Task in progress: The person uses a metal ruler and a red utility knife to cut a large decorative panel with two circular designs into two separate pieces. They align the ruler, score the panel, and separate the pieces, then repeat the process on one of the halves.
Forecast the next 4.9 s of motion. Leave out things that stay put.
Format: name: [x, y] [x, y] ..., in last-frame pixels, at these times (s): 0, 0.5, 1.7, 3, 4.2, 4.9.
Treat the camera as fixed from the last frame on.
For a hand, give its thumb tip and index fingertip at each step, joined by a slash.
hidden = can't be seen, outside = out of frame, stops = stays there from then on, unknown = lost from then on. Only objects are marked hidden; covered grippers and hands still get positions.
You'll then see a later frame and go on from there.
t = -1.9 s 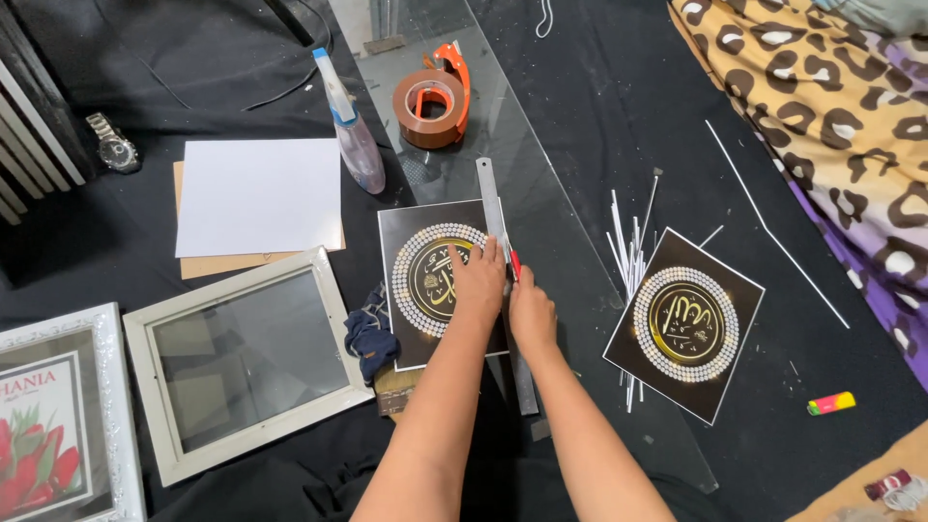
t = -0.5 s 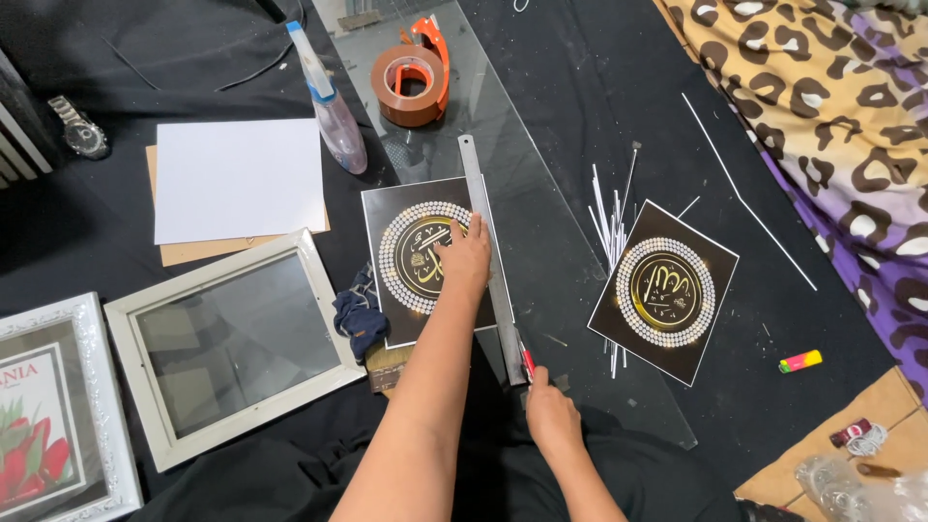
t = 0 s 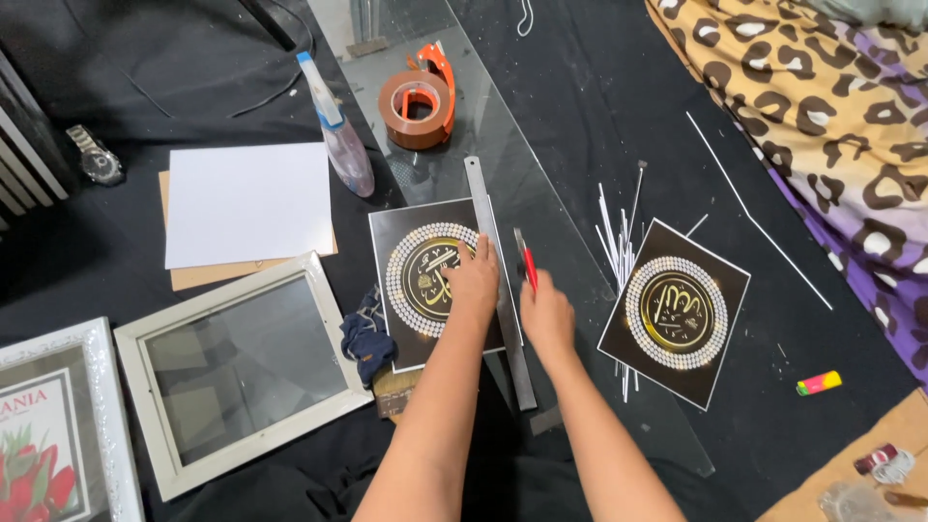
red utility knife: [529, 265] [499, 214] [514, 287] [542, 379] [501, 229] [516, 297]
left hand: [484, 285]/[491, 246] [488, 268]/[492, 243] [484, 265]/[492, 245] [496, 296]/[490, 240] [486, 262]/[492, 242] [482, 269]/[493, 244]
right hand: [528, 285]/[531, 282] [502, 233]/[507, 232] [515, 309]/[521, 307] [544, 406]/[553, 407] [504, 249]/[510, 250] [518, 322]/[524, 321]

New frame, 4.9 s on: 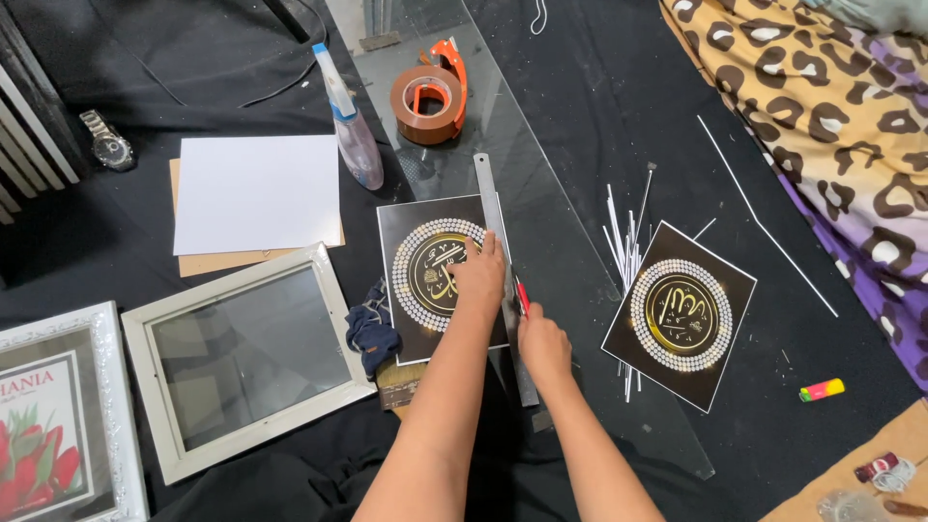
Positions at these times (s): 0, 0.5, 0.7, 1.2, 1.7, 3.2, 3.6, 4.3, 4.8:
red utility knife: [522, 296] [535, 349] [538, 363] [546, 385] [523, 227] [530, 336] [539, 375] [531, 223] [507, 213]
left hand: [489, 267]/[501, 242] [495, 289]/[497, 238] [497, 293]/[497, 239] [492, 286]/[497, 240] [490, 265]/[498, 243] [495, 296]/[499, 242] [501, 296]/[497, 238] [493, 276]/[500, 243] [491, 266]/[501, 242]
right hand: [524, 321]/[529, 321] [537, 372]/[545, 373] [541, 388]/[549, 390] [550, 412]/[558, 413] [522, 245]/[525, 242] [533, 363]/[538, 362] [548, 404]/[551, 405] [533, 250]/[536, 240] [511, 240]/[516, 230]

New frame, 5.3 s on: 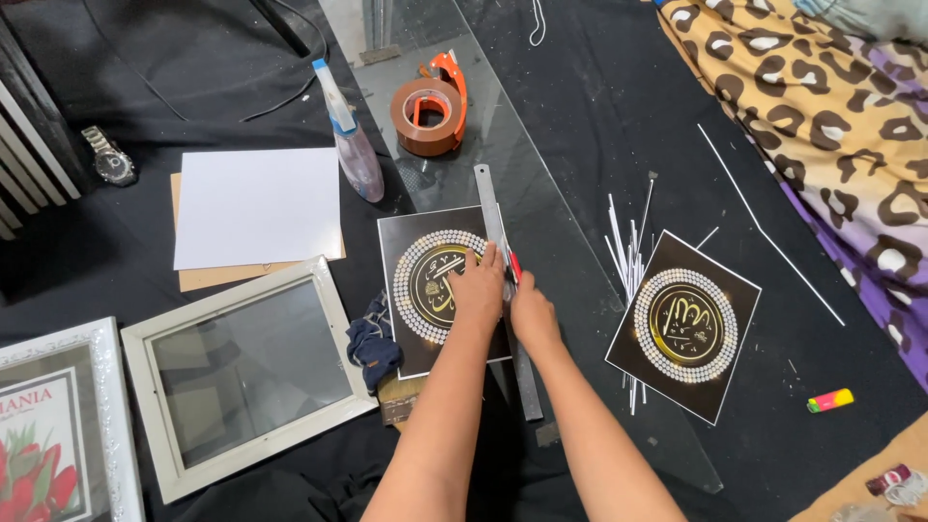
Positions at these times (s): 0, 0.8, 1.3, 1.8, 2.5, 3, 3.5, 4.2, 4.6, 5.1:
red utility knife: [515, 265] [549, 384] [515, 220] [506, 229] [537, 270] [551, 271] [505, 221] [520, 245] [519, 243] [514, 234]
left hand: [493, 282]/[500, 253] [505, 308]/[497, 249] [491, 277]/[500, 252] [490, 272]/[501, 252] [500, 305]/[499, 254] [503, 310]/[497, 254] [491, 278]/[498, 252] [499, 258]/[499, 260] [494, 255]/[490, 210] [497, 265]/[492, 215]
right hand: [525, 295]/[523, 282] [559, 411]/[564, 408] [522, 245]/[524, 241] [501, 251]/[515, 251] [539, 297]/[544, 285] [540, 288]/[554, 283] [508, 246]/[514, 241] [510, 276]/[525, 260] [508, 274]/[523, 261] [513, 253]/[519, 250]

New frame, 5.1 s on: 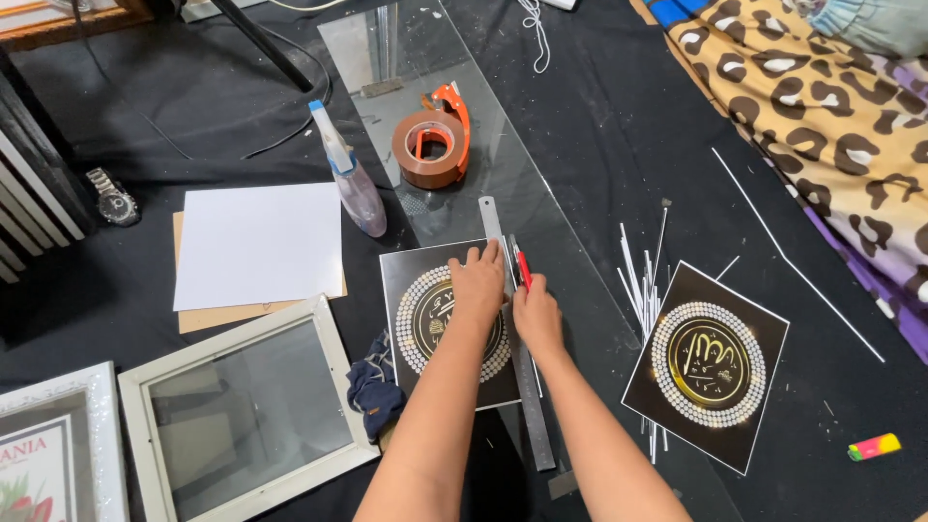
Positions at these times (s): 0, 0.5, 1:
left hand: [505, 301]/[499, 249] [489, 276]/[501, 252] [496, 291]/[502, 252]

